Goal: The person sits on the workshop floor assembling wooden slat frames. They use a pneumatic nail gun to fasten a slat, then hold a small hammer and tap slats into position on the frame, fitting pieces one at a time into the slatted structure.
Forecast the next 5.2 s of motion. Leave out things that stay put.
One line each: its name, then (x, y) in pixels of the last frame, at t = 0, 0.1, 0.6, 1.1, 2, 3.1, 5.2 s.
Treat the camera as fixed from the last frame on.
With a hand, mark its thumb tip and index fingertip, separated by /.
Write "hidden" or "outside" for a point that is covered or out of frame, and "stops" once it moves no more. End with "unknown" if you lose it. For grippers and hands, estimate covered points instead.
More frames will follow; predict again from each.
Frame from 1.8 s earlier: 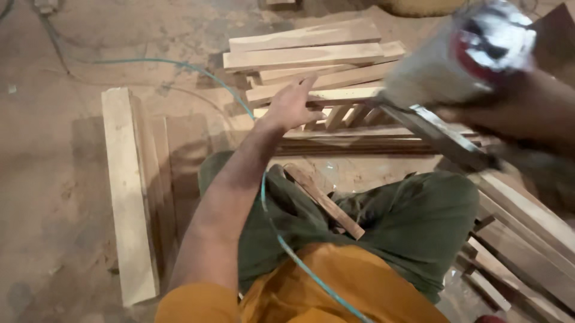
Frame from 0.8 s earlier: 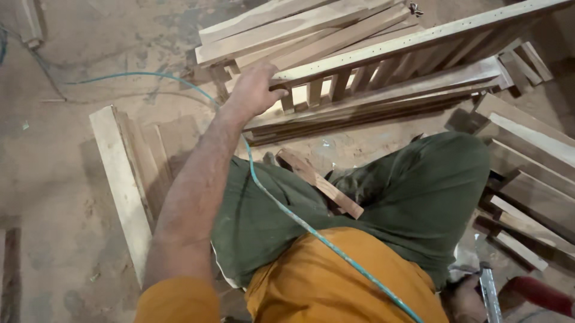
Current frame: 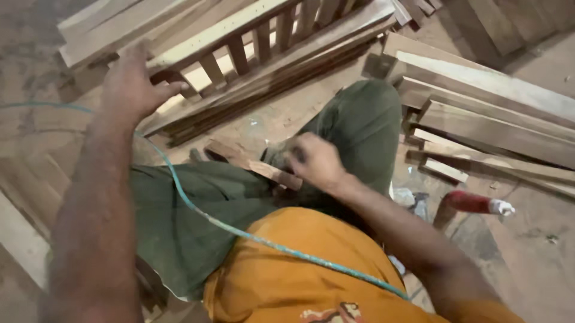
slatted wooden frame: (274, 31) (273, 25) (289, 16) outside (207, 64) (284, 8) (271, 26)
loose reddish wooden slat: (256, 166) (256, 166) (245, 168) (244, 167) (254, 169) (244, 161) (255, 153)
left hand: (186, 85)/(150, 44) (190, 88)/(150, 39) (244, 45)/(216, 29) (201, 36)/(177, 35) (207, 95)/(207, 106) (221, 42)/(193, 31) (184, 63)/(146, 18)
right hand: (290, 155)/(293, 145) (271, 160)/(272, 151) (259, 166)/(266, 160) (271, 132)/(274, 127) (263, 169)/(261, 167) (255, 173)/(258, 168) (257, 165)/(265, 145)

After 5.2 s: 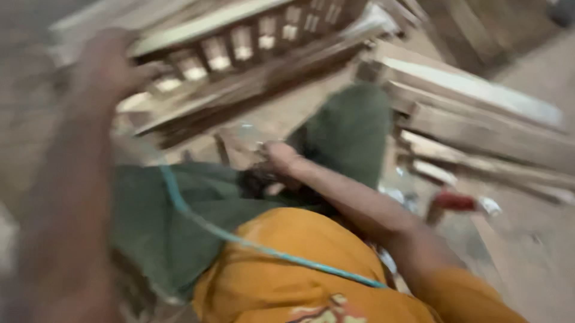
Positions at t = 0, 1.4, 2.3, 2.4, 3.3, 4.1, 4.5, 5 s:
slatted wooden frame: (261, 31) (271, 28) (257, 16) (254, 18) (248, 26) stops
loose reddish wooden slat: (247, 157) (260, 159) stops
left hand: (176, 66)/(139, 23) (165, 73)/(151, 53) (131, 44)/(107, 28) (103, 41)/(81, 26) (102, 102)/(112, 104) (109, 104)/(116, 106) (114, 106)/(123, 109) (131, 119)/(134, 112)
right hand: (249, 168)/(257, 149) (339, 148)/(339, 144) (348, 124)/(350, 118) (349, 123)/(352, 116) (339, 138)/(344, 130) (351, 153)/(358, 145) (349, 157)/(357, 148) (365, 210)/(371, 184)

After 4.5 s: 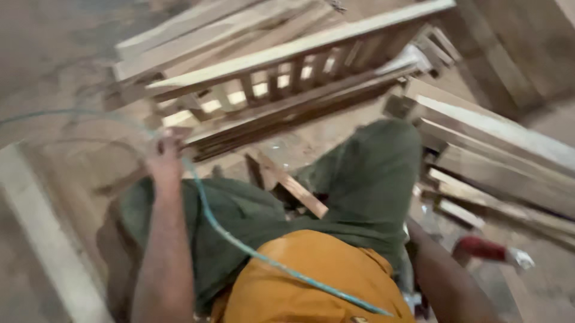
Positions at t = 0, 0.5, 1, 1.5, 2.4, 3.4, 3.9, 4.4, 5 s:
slatted wooden frame: (301, 63) (301, 63) (301, 63) (301, 63) (301, 63) (301, 63) (325, 44) (223, 7) (203, 23)
loose reddish wooden slat: (292, 185) (292, 185) (292, 185) (284, 168) (272, 144) (279, 148) stops
small wooden-handled hammer: hidden hidden hidden hidden hidden (341, 168) (386, 167) (387, 161) (335, 127)
left hand: (167, 125)/(173, 127) (176, 136)/(180, 129) (217, 145)/(209, 139) (144, 189)/(128, 183) (185, 285)/(178, 279) (292, 116)/(260, 84) (336, 41)/(320, 27) outside outside
right hand: (376, 191)/(384, 182) (388, 246)/(397, 220) (438, 198)/(446, 192) (299, 193)/(294, 174) (286, 144)/(285, 129) (363, 182)/(365, 171) (382, 191)/(388, 191) (381, 186)/(389, 192) (339, 157)/(341, 151)

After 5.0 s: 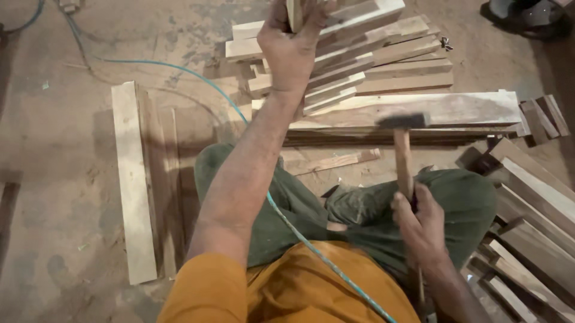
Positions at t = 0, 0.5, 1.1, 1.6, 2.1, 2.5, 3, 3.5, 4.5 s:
slatted wooden frame: (328, 45) (324, 30) (326, 32) (327, 35) (324, 35) (327, 35) (326, 35) (326, 24) (323, 26)
small wooden-handled hammer: (404, 166) (335, 122) (325, 117) (336, 113) (333, 116) (329, 119) (330, 121) (344, 110) (335, 107)
left hand: (324, 7)/(311, 2) outside outside/(287, 9) outside outside outside/(296, 3) outside/(288, 14) outside outside
right hand: (398, 195)/(401, 191) (340, 150)/(343, 124) (334, 149)/(332, 126) (338, 146)/(342, 123) (342, 150)/(340, 129) (337, 139)/(333, 125) (336, 145)/(336, 136) (345, 144)/(350, 116) (338, 142)/(339, 114)

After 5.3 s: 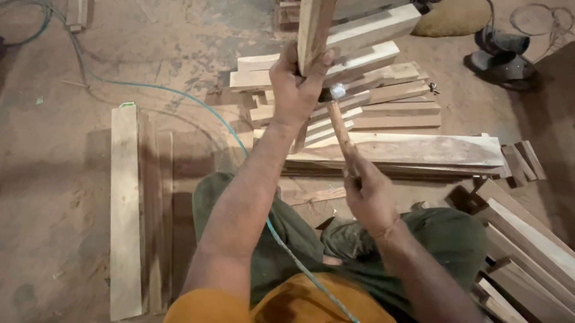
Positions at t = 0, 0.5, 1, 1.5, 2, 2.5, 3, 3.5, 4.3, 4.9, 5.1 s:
slatted wooden frame: (337, 63) (338, 60) (337, 75) (328, 78) (329, 79) (327, 80) (323, 84) (321, 83) (322, 84) (337, 83) (340, 82)
small wooden-handled hammer: (342, 137) (346, 135) (342, 158) (355, 152) (379, 159) (343, 155) (327, 162) (328, 161) (336, 164) (349, 160) (383, 157)
left hand: (330, 56)/(320, 52) (328, 55)/(318, 54) (336, 57)/(321, 58) (324, 55)/(313, 55) (325, 54)/(316, 54) (325, 54)/(316, 52) (319, 48)/(313, 53) (316, 47)/(313, 51) (316, 48)/(310, 47) (334, 61)/(322, 59) (340, 60)/(328, 59)
right hand: (348, 175)/(351, 146) (353, 173)/(358, 144) (348, 192)/(352, 166) (349, 182)/(356, 161) (354, 186)/(366, 169) (341, 185)/(349, 164) (332, 185)/(332, 162) (340, 189)/(336, 162) (337, 203)/(345, 173) (350, 197)/(357, 171) (364, 190)/(382, 173)

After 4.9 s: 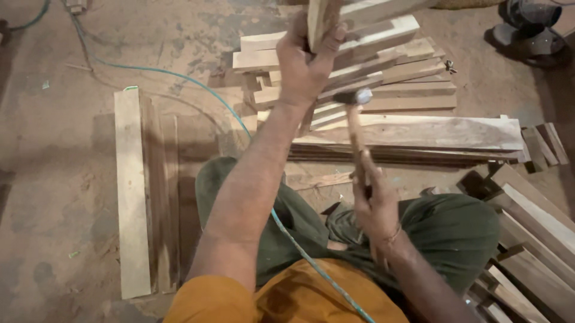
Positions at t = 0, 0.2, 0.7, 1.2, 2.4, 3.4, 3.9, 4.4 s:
slatted wooden frame: (343, 54) (347, 53) (334, 51) (335, 52) (340, 18) (347, 8) stops
small wooden-handled hammer: (356, 140) (392, 135) (396, 145) (414, 142) (364, 115) (464, 102) (452, 108) (387, 102)
left hand: (341, 29)/(328, 27) (348, 28)/(334, 28) (328, 26)/(316, 32) (328, 25)/(320, 22) (324, 29)/(317, 21) (317, 33)/(313, 36) (317, 33)/(315, 33) (316, 36)/(314, 38)
right hand: (357, 179)/(364, 152) (371, 172)/(391, 152) (363, 177)/(384, 158) (370, 174)/(390, 153) (366, 165)/(372, 141) (405, 154)/(433, 136) (397, 156)/(417, 135) (380, 160)/(401, 119)

